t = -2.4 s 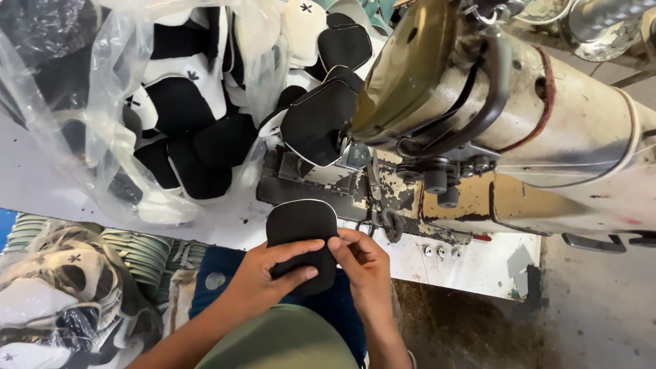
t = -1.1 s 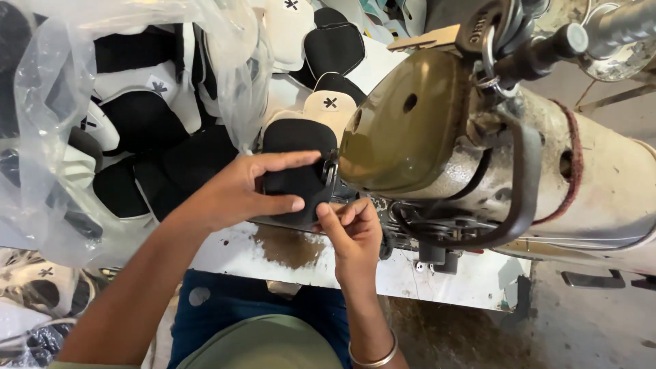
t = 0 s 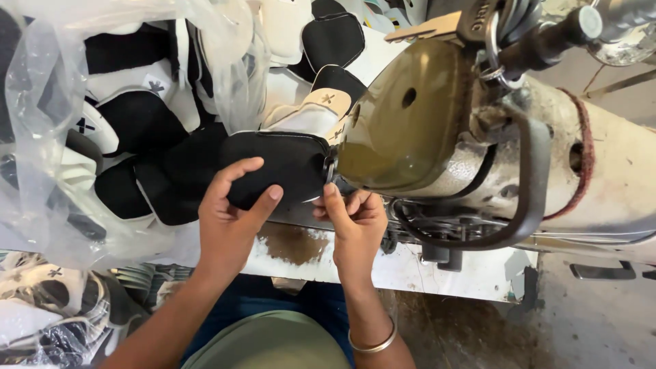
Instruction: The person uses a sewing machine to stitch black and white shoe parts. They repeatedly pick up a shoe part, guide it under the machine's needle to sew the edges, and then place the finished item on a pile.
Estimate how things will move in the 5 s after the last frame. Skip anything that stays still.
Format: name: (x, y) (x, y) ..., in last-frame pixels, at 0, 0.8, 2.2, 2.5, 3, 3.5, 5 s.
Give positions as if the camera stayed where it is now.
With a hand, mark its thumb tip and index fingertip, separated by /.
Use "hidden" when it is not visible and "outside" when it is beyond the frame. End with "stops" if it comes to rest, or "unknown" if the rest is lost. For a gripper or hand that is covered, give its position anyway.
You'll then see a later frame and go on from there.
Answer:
black and white shoe tongue: (275, 167) (285, 171) (323, 121) stops
black and white shoe tongue: (138, 121) (138, 121) (138, 121) (153, 135) (259, 268) (254, 245) (291, 191)
left hand: (276, 192)/(261, 164) (309, 214)/(305, 189) (121, 170)/(114, 136) (148, 148)/(137, 113) (208, 262)/(207, 229) (252, 287)/(263, 255) (315, 231)/(309, 174)
right hand: (334, 189)/(351, 208) (331, 198)/(350, 207) (279, 274)/(294, 258) (268, 301)/(280, 283) (282, 294)/(287, 263) (295, 291)/(304, 270) (323, 215)/(342, 215)

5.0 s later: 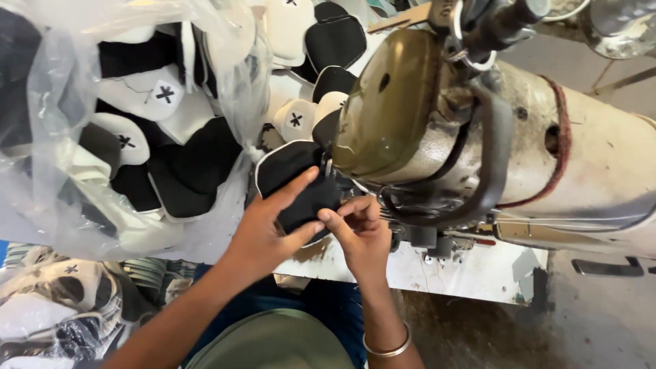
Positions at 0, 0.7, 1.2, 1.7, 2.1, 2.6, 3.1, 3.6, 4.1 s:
black and white shoe tongue: (297, 190) (305, 154) (278, 159) (278, 176) (290, 184) (299, 148) (298, 141) stops
black and white shoe tongue: (208, 154) (208, 154) (208, 154) (208, 154) (208, 154) (208, 154) (199, 159) (260, 237) (268, 265)
left hand: (320, 227)/(313, 172) (305, 195)/(332, 137) (300, 196)/(287, 153) (274, 204)/(265, 177) (304, 226)/(297, 200) (314, 186)/(310, 158) (193, 171)/(162, 143) (231, 266)/(228, 252) (261, 306)/(272, 263)
right hand: (329, 213)/(347, 213) (328, 199)/(343, 207) (329, 196)/(350, 205) (338, 188)/(356, 204) (329, 204)/(348, 209) (543, 252)/(588, 277) (506, 267)/(542, 272) (283, 258)/(277, 239) (288, 273)/(275, 268)

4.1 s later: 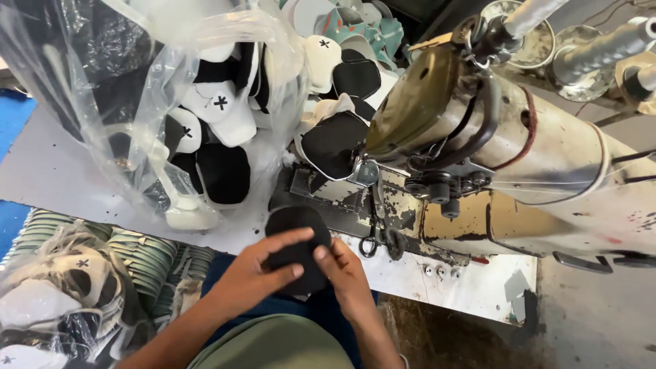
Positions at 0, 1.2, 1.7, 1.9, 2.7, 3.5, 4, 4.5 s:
black and white shoe tongue: (298, 249) (317, 229) (301, 235) (303, 236) (339, 194) (341, 151) (337, 140) (328, 154)
left hand: (298, 274)/(310, 239) (297, 249)/(296, 220) (286, 235)/(277, 207) (302, 255)/(306, 232) (352, 230)/(341, 189) (337, 182)/(354, 145) (343, 178)/(348, 143) (312, 168)/(306, 146)
right hand: (322, 249)/(309, 247) (319, 271)/(322, 253) (324, 262)/(329, 246) (323, 269)/(328, 249) (359, 190)/(371, 197) (351, 193)/(363, 198) (359, 184)/(370, 197) (358, 185)/(374, 201)

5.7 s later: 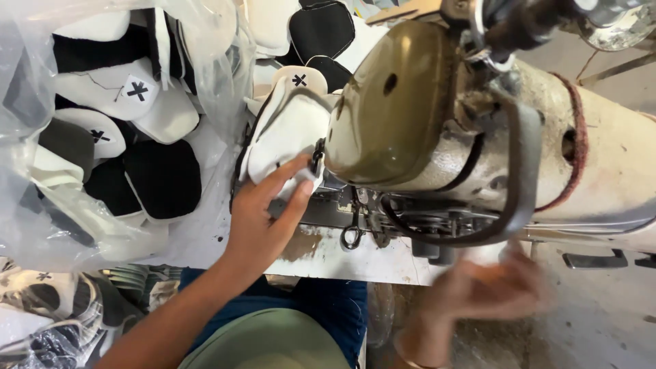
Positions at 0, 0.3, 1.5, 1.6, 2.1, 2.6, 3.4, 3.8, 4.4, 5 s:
black and white shoe tongue: (290, 144) (307, 137) (300, 122) stops
black and white shoe tongue: (164, 179) (164, 179) (253, 273) (257, 277) (258, 259) (258, 262) (273, 274) (295, 228) (287, 174) (296, 142)
left hand: (308, 188)/(308, 161) (306, 173)/(319, 152) (240, 308)/(252, 265) (250, 316)/(264, 269) (266, 304)/(275, 270) (272, 303)/(279, 264) (291, 327)/(295, 281) (329, 267)/(318, 223) (302, 217)/(308, 159) (304, 183)/(315, 118)
right hand: (465, 234)/(505, 246) (526, 252)/(554, 269) (284, 299)/(276, 279) (291, 305)/(282, 285) (304, 306)/(308, 278) (297, 299)/(295, 287) (314, 289)/(312, 265) (330, 212)/(332, 206) (322, 209)/(338, 204) (328, 186)/(347, 202)

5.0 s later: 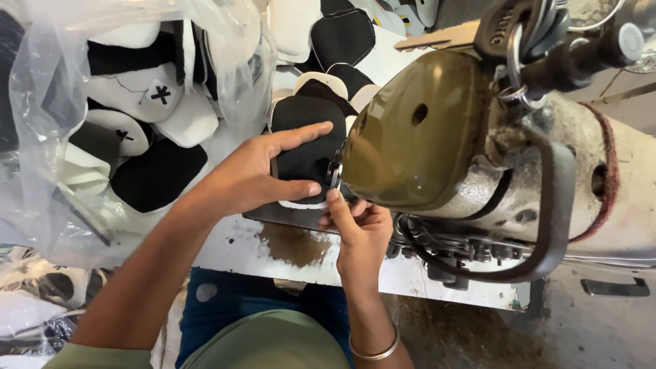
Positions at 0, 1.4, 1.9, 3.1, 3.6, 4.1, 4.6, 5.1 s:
black and white shoe tongue: (308, 151) (290, 164) (310, 137) (312, 119) stops
black and white shoe tongue: (158, 175) (158, 175) (158, 175) (282, 255) (276, 249) (281, 254) (273, 246) (279, 255)
left hand: (314, 193)/(328, 129) (314, 211)/(309, 183) (307, 184)/(307, 153) (241, 280)/(254, 267) (262, 284)/(279, 261) (268, 311)/(284, 257) (265, 302)/(278, 263) (283, 317)/(291, 282)
right hand: (337, 195)/(354, 212) (333, 215)/(351, 217) (526, 260)/(547, 284) (300, 278)/(291, 255) (298, 298)/(299, 275) (291, 328)/(313, 282) (282, 321)/(281, 314) (310, 303)/(316, 270)

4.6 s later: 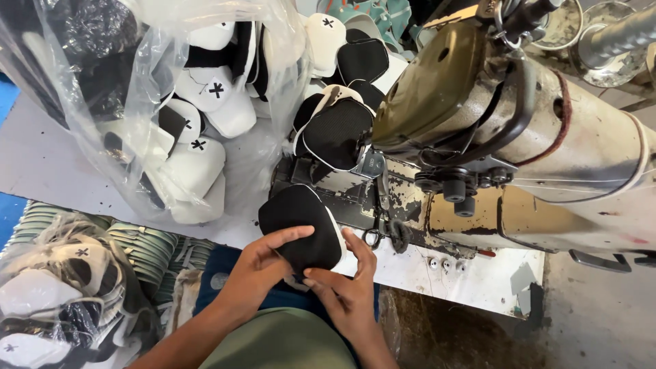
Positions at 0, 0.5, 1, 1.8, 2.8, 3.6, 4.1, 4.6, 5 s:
black and white shoe tongue: (300, 229) (305, 239) (318, 245) (331, 174) (314, 149) (324, 173) (331, 140) (333, 130) (333, 130)
black and white shoe tongue: (191, 170) (191, 170) (191, 170) (191, 170) (191, 170) (191, 170) (191, 170) (191, 170) (200, 143)
left hand: (299, 261)/(310, 232) (313, 275)/(321, 248) (325, 290)/(337, 243) (338, 213)/(347, 166) (340, 189)/(329, 156) (332, 213)/(331, 198) (342, 179)/(343, 159) (270, 170)/(257, 147) (201, 160)/(194, 143)
right hand: (311, 281)/(312, 273) (334, 271)/(339, 246) (346, 250)/(345, 234) (354, 207)/(368, 201) (355, 183)/(375, 189) (353, 191)/(372, 196) (399, 217)/(420, 214) unknown

